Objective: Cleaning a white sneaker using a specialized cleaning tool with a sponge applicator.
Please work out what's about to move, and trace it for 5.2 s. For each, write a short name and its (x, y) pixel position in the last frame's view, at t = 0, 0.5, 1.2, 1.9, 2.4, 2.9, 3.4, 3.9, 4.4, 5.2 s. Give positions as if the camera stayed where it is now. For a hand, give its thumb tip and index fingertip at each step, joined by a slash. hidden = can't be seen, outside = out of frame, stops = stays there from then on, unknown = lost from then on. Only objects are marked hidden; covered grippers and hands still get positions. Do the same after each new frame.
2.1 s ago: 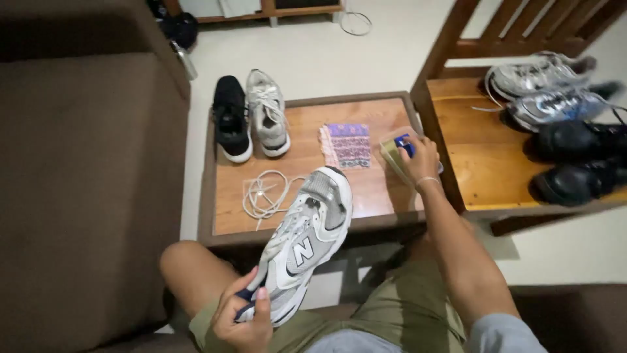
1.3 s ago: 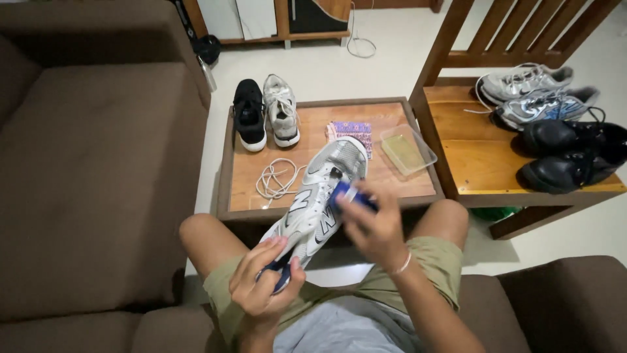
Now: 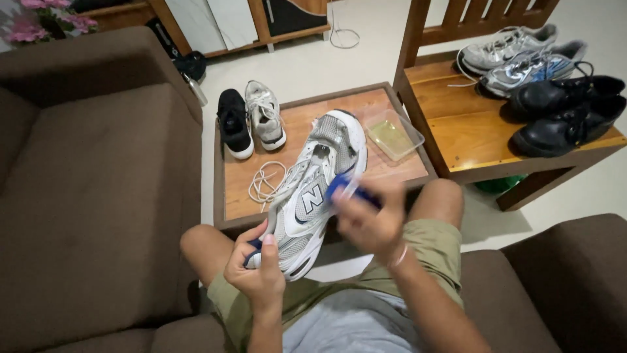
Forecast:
white and gray New Balance sneaker: (311, 194) (310, 198) (302, 199) (308, 190) (307, 188) (290, 190) (278, 196) (276, 205) (297, 182) (301, 200)
blue sponge cleaning tool: (351, 191) (374, 159) (328, 214) (329, 206) (307, 248) (323, 211) (396, 126) (389, 132) (335, 195) (335, 217)
left hand: (267, 236)/(265, 265) (269, 236)/(268, 264) (268, 232)/(261, 267) (271, 231)/(267, 260) (270, 223)/(267, 255) (260, 220)/(261, 221) (247, 225)/(247, 220) (242, 227)/(248, 230) (271, 213)/(259, 240) (277, 248)/(263, 278)
right hand: (341, 203)/(342, 192) (370, 168)/(368, 155) (325, 229)/(318, 224) (331, 219)/(323, 207) (305, 264)/(292, 262) (321, 225)/(315, 213) (392, 130)/(392, 119) (386, 138)/(386, 130) (336, 212)/(327, 198) (335, 234)/(327, 221)

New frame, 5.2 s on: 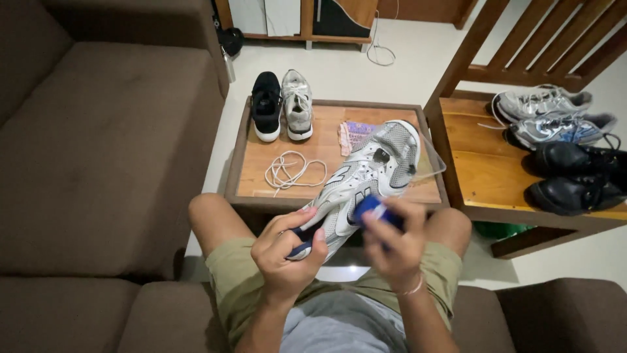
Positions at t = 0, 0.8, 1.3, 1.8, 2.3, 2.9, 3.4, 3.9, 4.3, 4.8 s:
white and gray New Balance sneaker: (355, 186) (364, 188) (356, 178) (348, 177) (358, 180) (355, 184) (348, 172) (343, 181) (345, 182) (337, 196)
blue sponge cleaning tool: (376, 213) (397, 201) (374, 214) (391, 184) (422, 157) (433, 143) (414, 142) (400, 179) (349, 203) (408, 178)
left hand: (319, 228)/(299, 254) (316, 217)/(300, 249) (306, 206)/(297, 236) (298, 206)/(294, 235) (323, 222)/(308, 249) (326, 203)/(309, 220) (328, 184)/(314, 180) (319, 196)/(293, 201) (313, 205)/(310, 207) (298, 229)/(293, 213)
right hand: (371, 230)/(367, 215) (391, 218)/(388, 206) (362, 224)/(358, 217) (383, 194)/(383, 184) (409, 163)/(410, 146) (430, 143)/(433, 131) (411, 151)/(413, 140) (393, 182)/(400, 171) (340, 210)/(342, 194) (388, 192)/(391, 172)

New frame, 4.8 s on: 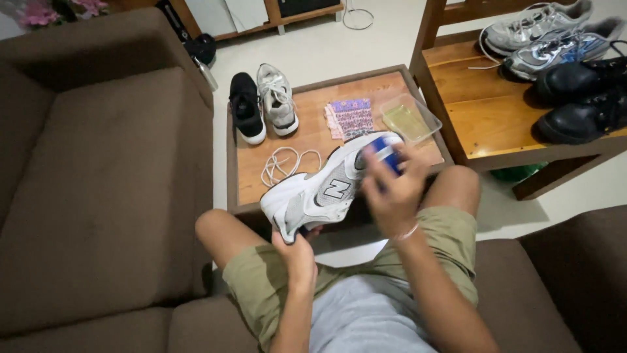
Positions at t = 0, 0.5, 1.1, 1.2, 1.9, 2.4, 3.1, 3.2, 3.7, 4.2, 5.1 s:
white and gray New Balance sneaker: (328, 186) (315, 178) (315, 183) (316, 184) (340, 171) (338, 169) (336, 187) (333, 189) (325, 180) (323, 174) (296, 189)
blue sponge cleaning tool: (385, 155) (337, 184) (347, 167) (397, 140) (299, 201) (311, 191) (363, 174) (371, 172) (406, 150) (378, 140) (400, 107)
left hand: (296, 228)/(289, 213) (297, 229)/(275, 205) (295, 225)/(261, 211) (295, 225)/(261, 207) (311, 219)/(281, 202) (302, 212)/(288, 199) (309, 218)/(293, 201) (302, 222)/(285, 205) (294, 224)/(289, 211) (301, 225)/(301, 216) (283, 230)/(279, 222)
right hand: (370, 173)/(366, 153) (329, 197)/(318, 187) (342, 178)/(331, 168) (386, 146)/(383, 127) (298, 215)/(278, 209) (307, 201)/(288, 193) (358, 187)/(347, 169) (364, 180)/(355, 166) (394, 155)/(394, 140) (371, 155)/(362, 138) (399, 116)/(397, 106)

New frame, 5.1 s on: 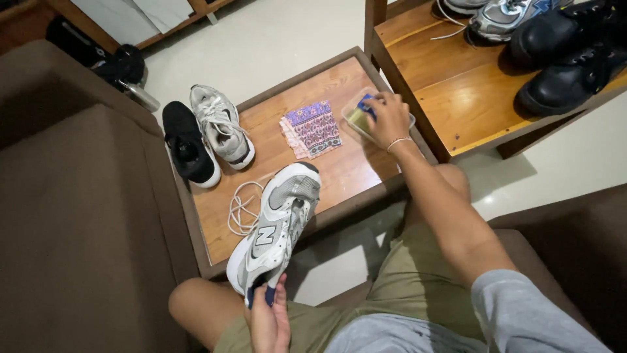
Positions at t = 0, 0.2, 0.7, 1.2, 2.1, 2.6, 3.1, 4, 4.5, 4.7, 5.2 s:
white and gray New Balance sneaker: (272, 230) (277, 229) (296, 229) (299, 258) (291, 251) (296, 248) (313, 239) (295, 255) (292, 252) (294, 251) (311, 233)
blue sponge cleaning tool: (367, 105) (370, 105) (279, 284) (317, 271) (381, 230) (322, 284) outside (330, 268) (326, 257) (319, 254) (259, 325)
left hand: (268, 285)/(262, 273) (271, 283)/(267, 272) (272, 287)/(263, 276) (280, 306)/(262, 288) (272, 313)/(255, 298) (290, 305)/(267, 293) (271, 311)/(267, 292) (274, 307)/(254, 289) (271, 305)/(250, 285) (286, 300)/(260, 282) (292, 289)/(261, 280)
right hand: (369, 116)/(364, 104) (368, 114)/(366, 102) (285, 296)/(262, 295) (319, 281)/(300, 276) (367, 237)/(369, 226) (329, 294)/(310, 294) outside (329, 280)/(314, 277) (324, 273)/(307, 270) (320, 268)/(306, 261) (266, 329)/(241, 336)

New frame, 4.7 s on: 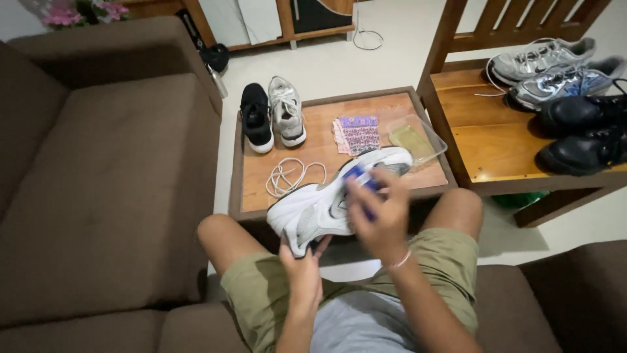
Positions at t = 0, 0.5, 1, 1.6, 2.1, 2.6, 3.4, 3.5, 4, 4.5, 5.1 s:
white and gray New Balance sneaker: (328, 201) (347, 189) (335, 205) (315, 207) (323, 191) (325, 198) (308, 206) (307, 212) (315, 217) (327, 204) (326, 215)
blue sponge cleaning tool: (362, 181) (304, 212) (332, 201) (394, 176) (348, 199) (388, 164) (426, 125) (425, 124) (413, 132) (391, 158) (348, 210)
left hand: (309, 238)/(292, 217) (316, 232)/(294, 215) (318, 237)/(294, 219) (287, 244)/(273, 226) (298, 242)/(282, 227) (300, 241)/(292, 224) (286, 245)/(275, 234) (287, 248)/(280, 232) (292, 255)/(286, 240) (303, 243)/(295, 228) (302, 244)/(293, 233)
right hand: (357, 196)/(352, 180) (306, 221)/(292, 211) (329, 214)/(318, 199) (382, 185)/(384, 169) (346, 204)/(342, 192) (378, 175)/(376, 160) (419, 134)/(421, 121) (421, 132)/(419, 122) (414, 138)/(411, 132) (385, 166)/(383, 154) (347, 215)/(342, 207)

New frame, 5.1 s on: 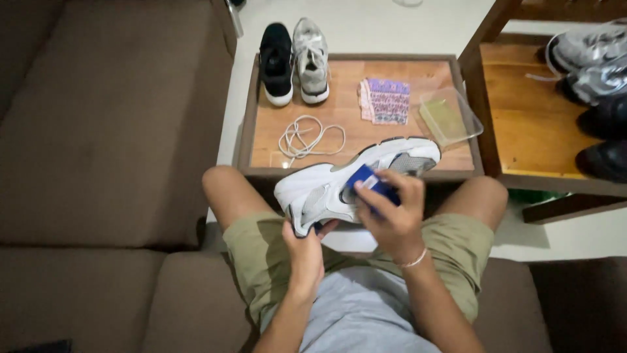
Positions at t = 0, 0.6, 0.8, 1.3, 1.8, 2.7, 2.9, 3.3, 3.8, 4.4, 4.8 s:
white and gray New Balance sneaker: (341, 186) (342, 182) (339, 181) (336, 187) (337, 185) (345, 186) (344, 184) (342, 179) (349, 174) (340, 181) (340, 188)
blue sponge cleaning tool: (371, 186) (448, 150) (382, 173) (367, 181) (366, 176) (438, 156) (404, 172) (406, 170) (438, 152) (394, 164) (398, 166)
left hand: (312, 214)/(302, 200) (308, 218)/(296, 206) (311, 218)/(300, 203) (310, 213)/(284, 199) (313, 213)/(289, 196) (309, 217)/(299, 203) (305, 212)/(297, 200) (306, 213)/(295, 197) (313, 218)/(309, 200) (312, 218)/(297, 194) (311, 217)/(295, 196)
right hand: (368, 191)/(366, 182) (430, 156)/(439, 143) (377, 180)/(378, 166) (361, 195)/(354, 183) (351, 188)/(348, 174) (421, 161)/(430, 147) (397, 178)/(403, 164) (394, 180)/(399, 169) (420, 161)/(427, 147) (382, 173)/(384, 157) (385, 174)/(389, 159)

